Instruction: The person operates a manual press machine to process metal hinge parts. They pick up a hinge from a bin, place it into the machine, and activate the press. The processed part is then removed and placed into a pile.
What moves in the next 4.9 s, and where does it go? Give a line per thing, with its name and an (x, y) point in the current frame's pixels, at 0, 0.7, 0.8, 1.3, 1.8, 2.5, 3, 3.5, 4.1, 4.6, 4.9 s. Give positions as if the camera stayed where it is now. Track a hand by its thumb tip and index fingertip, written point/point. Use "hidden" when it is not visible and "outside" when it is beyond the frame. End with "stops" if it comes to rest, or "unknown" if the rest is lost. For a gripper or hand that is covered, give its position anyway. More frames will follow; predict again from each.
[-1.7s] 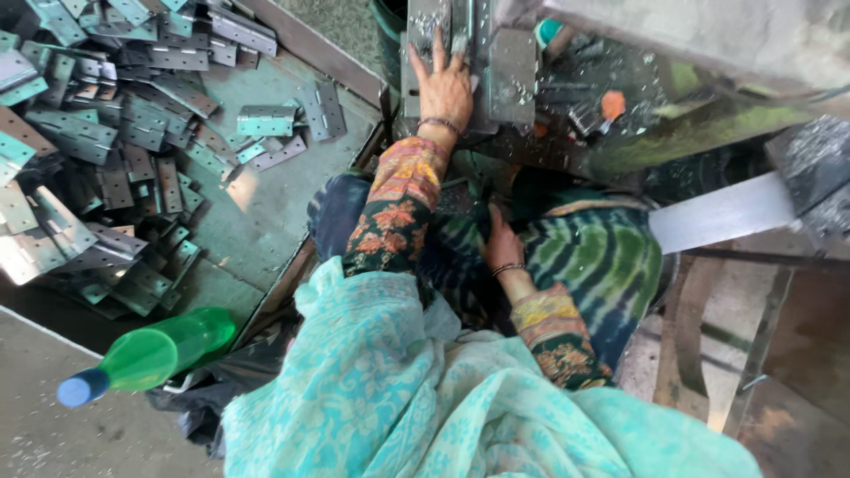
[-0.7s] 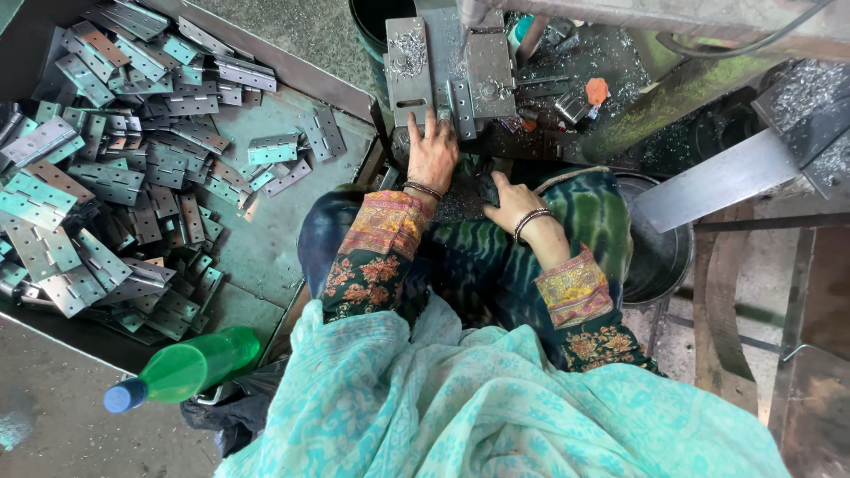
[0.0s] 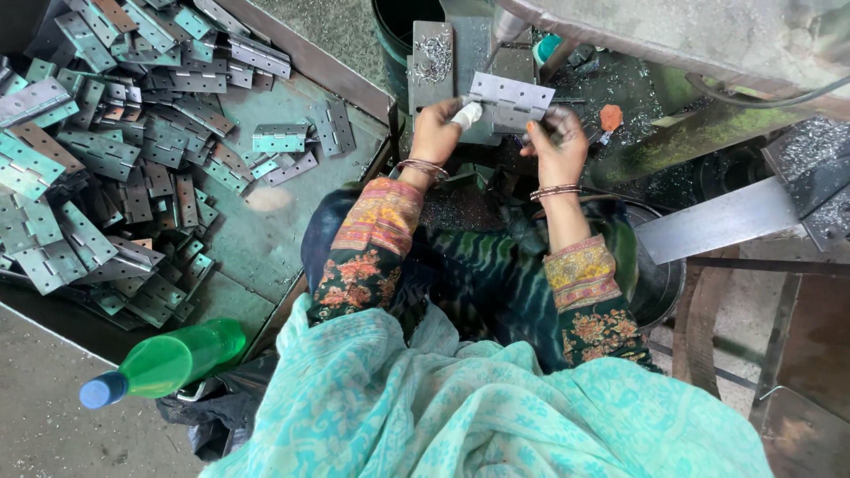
black wrapped lever handle: (519, 226) (519, 226) (502, 200) (498, 216) (490, 215) (492, 226) (488, 225) (458, 227) (433, 213) (444, 227) (464, 249)
steel hinge: (510, 102) (471, 105) (471, 101) (471, 93) (475, 68) (473, 60) (475, 50) (463, 57) stops
small stack of steel hinges: (280, 145) (280, 145) (280, 145) (280, 145) (280, 145) (280, 145) (280, 145) (280, 145) (271, 137) (304, 191) (293, 216)
left hand: (473, 114)/(468, 98) (466, 136)/(463, 120) (465, 135)/(462, 121) (471, 122)/(466, 114) (477, 107)/(471, 102) (472, 119)/(467, 105) (477, 106)/(469, 93) (391, 108)/(378, 92) (307, 156)/(276, 126) (324, 196)/(304, 186) (283, 189)/(280, 182)
right hand: (528, 126)/(541, 110) (497, 213)/(505, 182) (497, 229)/(511, 190) (490, 243)/(509, 203) (489, 247)/(506, 212) (488, 246)/(506, 211) (487, 246)/(504, 210) (497, 232)/(502, 196) (494, 227)/(495, 189) (495, 222)/(495, 185) (499, 221)/(499, 187)

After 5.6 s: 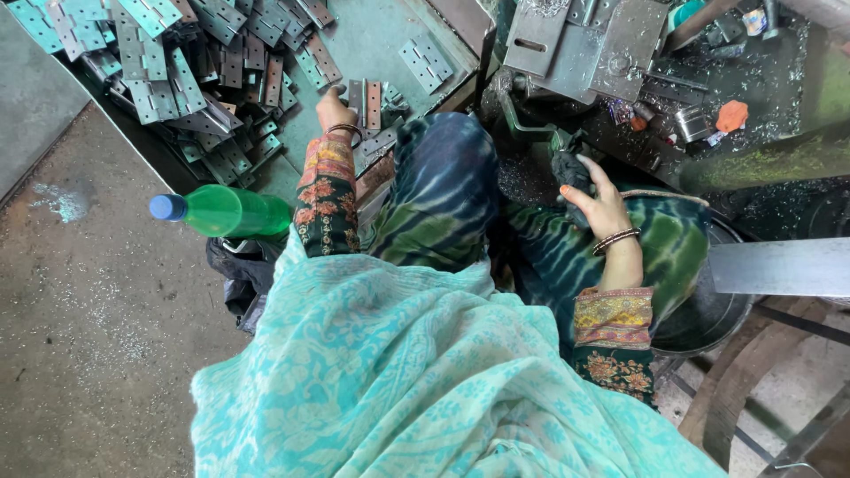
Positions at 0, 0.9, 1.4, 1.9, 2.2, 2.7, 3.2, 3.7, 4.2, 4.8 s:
black wrapped lever handle: (571, 177) (570, 183) (560, 180) (541, 199) (540, 202) (545, 195) (541, 201) (555, 187) (547, 196) (542, 199)
steel hinge: (591, 11) (591, 11) outside outside outside hidden hidden hidden hidden hidden
steel hinge: (364, 105) (560, 67) (562, 62) (566, 52) (567, 48) (580, 24) (578, 27) (583, 13) (583, 16) (583, 8)
left hand: (348, 105)/(342, 87) (545, 76)/(553, 57) (550, 87)/(548, 85) (549, 87)/(547, 86) (553, 86)/(554, 77) (560, 64)/(561, 59) (560, 69)/(557, 65) (562, 55)/(561, 52) (566, 66)/(558, 55) (561, 67)/(558, 56)
right hand: (563, 190)/(579, 157) (554, 196)/(573, 164) (547, 202)/(575, 159) (530, 216)/(560, 181) (531, 220)/(561, 185) (533, 209)/(560, 181) (532, 211)/(562, 180) (544, 210)/(571, 174) (539, 213)/(566, 178) (531, 210)/(559, 183)

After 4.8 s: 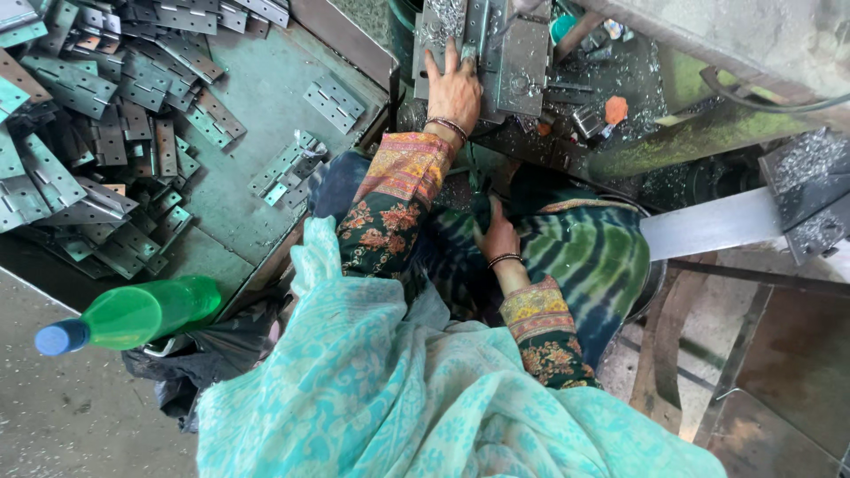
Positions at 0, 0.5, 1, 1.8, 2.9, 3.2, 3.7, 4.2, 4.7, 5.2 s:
black wrapped lever handle: (481, 212) (480, 216) (487, 201) (490, 196) (492, 168) (494, 190) (483, 212) (487, 206) (490, 210) (494, 201)
steel hinge: (483, 32) (487, 19) (481, 30) (471, 101) (479, 87) (479, 69) (478, 61) (485, 43) (489, 45) (488, 35)
left hand: (474, 88)/(468, 77) (479, 75)/(474, 67) (478, 80)/(470, 73) (468, 114)/(470, 97) (482, 131)/(471, 111) (477, 99)/(469, 93) (473, 98)/(469, 88) (472, 90)/(474, 80) (479, 84)/(479, 75) (479, 76)/(475, 66)
right hand: (473, 224)/(493, 194) (474, 226)/(496, 195) (483, 222)/(501, 186) (484, 211)/(505, 182) (492, 144)/(490, 112) (492, 206)/(509, 167) (476, 223)/(497, 188) (479, 227)/(498, 193) (484, 226)/(503, 191) (490, 223)/(509, 185)

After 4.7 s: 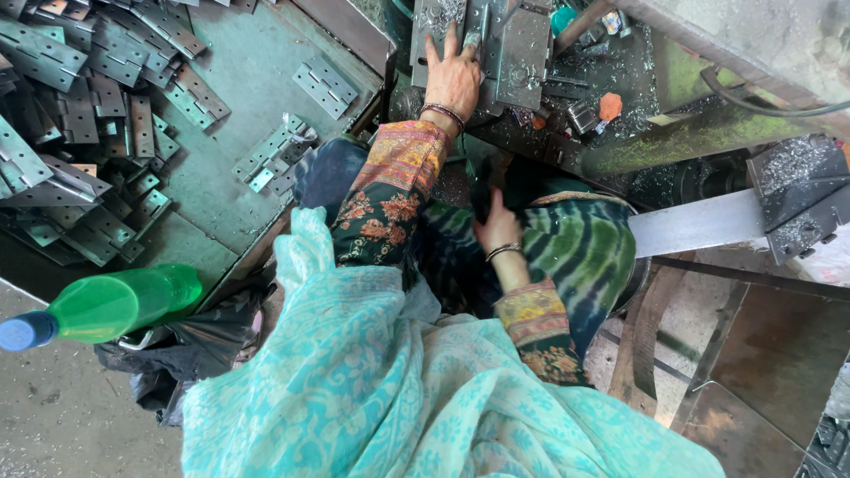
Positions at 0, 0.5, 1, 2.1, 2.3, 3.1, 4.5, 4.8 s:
black wrapped lever handle: (481, 202) (486, 192) (476, 198) (490, 188) (489, 182) (491, 186) (485, 190) (482, 186)
steel hinge: (483, 33) (484, 23) (481, 29) (473, 7) stops
steel hinge: hidden hidden hidden hidden hidden (280, 138) (465, 68) (466, 62)
left hand: (473, 73)/(472, 63) (473, 64)/(469, 54) (472, 71)/(468, 61) (430, 55)/(421, 39) (314, 109)/(309, 82) (280, 151)/(248, 126) (450, 105)/(446, 94) (456, 96)/(451, 89)
right hand: (475, 217)/(494, 183) (481, 215)/(500, 176) (470, 216)/(492, 184) (483, 203)/(499, 167) (489, 200)/(498, 167) (484, 202)/(496, 169) (475, 206)/(496, 172) (475, 203)/(500, 169)

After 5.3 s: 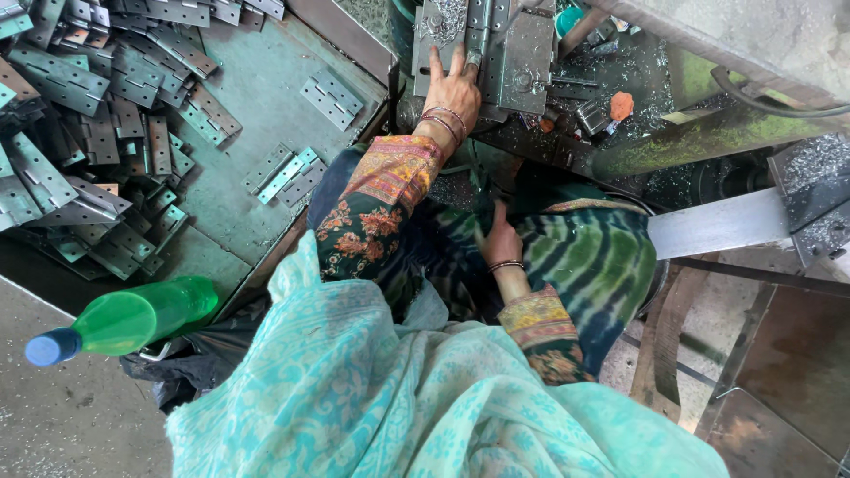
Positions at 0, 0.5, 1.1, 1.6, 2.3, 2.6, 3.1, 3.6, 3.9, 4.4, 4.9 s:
black wrapped lever handle: (485, 214) (492, 199) (487, 195) (485, 217) (483, 218) (500, 208) (503, 212) (502, 225) (502, 225) (502, 225) (487, 204)
steel hinge: (482, 56) (489, 30) (485, 32) (489, 21) (490, 16) (476, 66) (477, 84) (486, 85) (527, 84) (477, 83) (479, 65)
left hand: (468, 102)/(465, 90) (477, 74)/(474, 69) (473, 65)/(475, 50) (478, 73)/(477, 57) (481, 63)/(479, 44) (462, 119)/(461, 107) (463, 121)/(465, 104) (465, 87)/(454, 77) (487, 84)/(485, 71) (475, 124)/(465, 105) (474, 98)/(469, 93)
right hand: (475, 225)/(498, 197) (490, 218)/(510, 183) (491, 220)/(512, 184) (483, 222)/(505, 187) (477, 226)/(501, 190) (487, 212)/(505, 176) (487, 212)/(506, 178) (511, 165)/(524, 143) (542, 104)/(550, 88) (487, 139)/(485, 105) (482, 224)/(504, 186)

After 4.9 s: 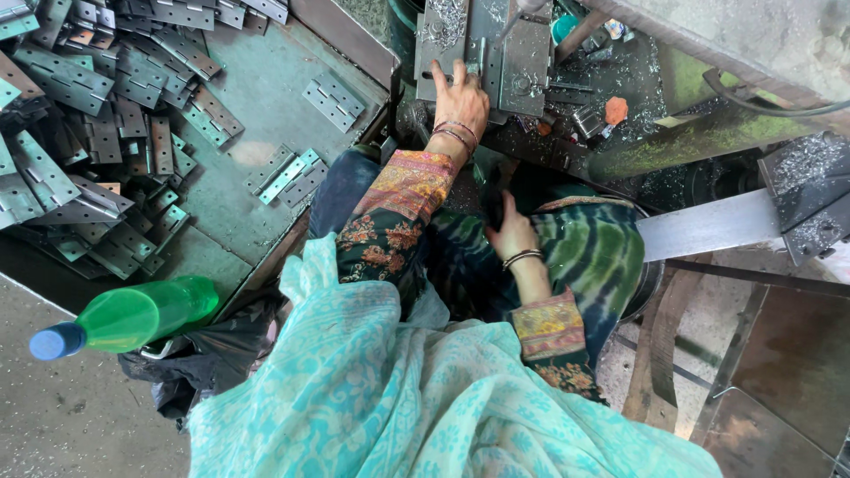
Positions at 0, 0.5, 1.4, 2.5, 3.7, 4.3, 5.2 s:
black wrapped lever handle: (493, 207) (498, 203) (486, 225) (500, 211) (517, 215) (504, 206) (492, 208)
steel hinge: (483, 70) (487, 55) (490, 41) (482, 25) (482, 25) (482, 25) (483, 10)
steel hinge: hidden hidden hidden hidden (276, 157) (473, 96) (477, 70)
left hand: (478, 103)/(473, 98) (478, 92)/(476, 82) (481, 70)/(480, 59) (383, 70)/(373, 47) (264, 158)/(237, 121) (458, 109)/(463, 89) (468, 100)/(463, 83)
right hand: (485, 227)/(506, 191) (490, 223)/(513, 186) (481, 245)/(511, 211) (504, 228)/(518, 203) (482, 319)/(477, 287) (499, 211)/(507, 179) (485, 228)/(511, 192)

